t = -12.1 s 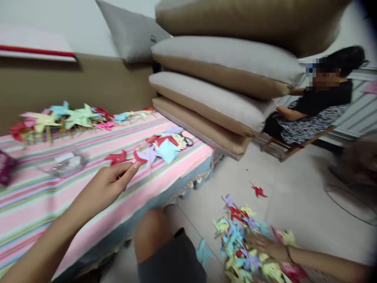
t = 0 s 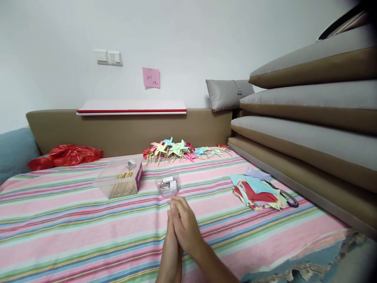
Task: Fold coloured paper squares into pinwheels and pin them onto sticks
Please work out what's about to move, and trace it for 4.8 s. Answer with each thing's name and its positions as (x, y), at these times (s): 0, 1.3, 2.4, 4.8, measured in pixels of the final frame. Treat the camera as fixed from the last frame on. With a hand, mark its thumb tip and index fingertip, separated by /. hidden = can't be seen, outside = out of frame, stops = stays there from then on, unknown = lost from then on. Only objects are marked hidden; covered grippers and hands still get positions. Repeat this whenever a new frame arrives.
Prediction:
clear round pin container: (168, 186) (200, 216) (179, 210) (174, 220)
left hand: (173, 212)/(179, 207) (193, 219)/(185, 213) (175, 212)/(164, 214) (158, 218)/(160, 209)

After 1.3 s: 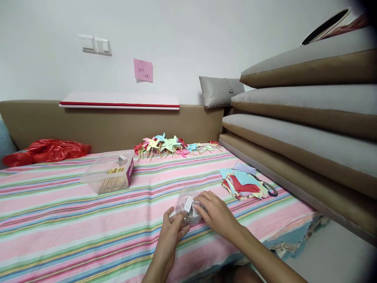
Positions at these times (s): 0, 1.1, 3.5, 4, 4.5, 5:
clear round pin container: (190, 208) (170, 203) (165, 212) stops
small white labelled packet: hidden hidden hidden (153, 202) (161, 194) (167, 200)
left hand: (183, 211)/(176, 206) (166, 205)/(156, 208) (149, 211)/(151, 203) (156, 201)/(153, 205) (157, 189)/(159, 198) (163, 194)/(160, 203)
right hand: (195, 208)/(193, 205) (178, 198)/(175, 196) unknown

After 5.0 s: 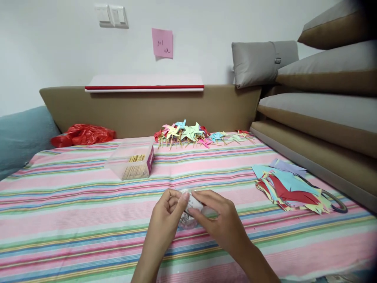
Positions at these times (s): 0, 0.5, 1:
small white labelled packet: (192, 201) (201, 197) (202, 198)
left hand: (188, 194)/(184, 202) (198, 200)/(194, 188) (203, 206)/(196, 190)
right hand: (192, 209)/(188, 197) (202, 205)/(197, 187) (208, 209)/(200, 185)

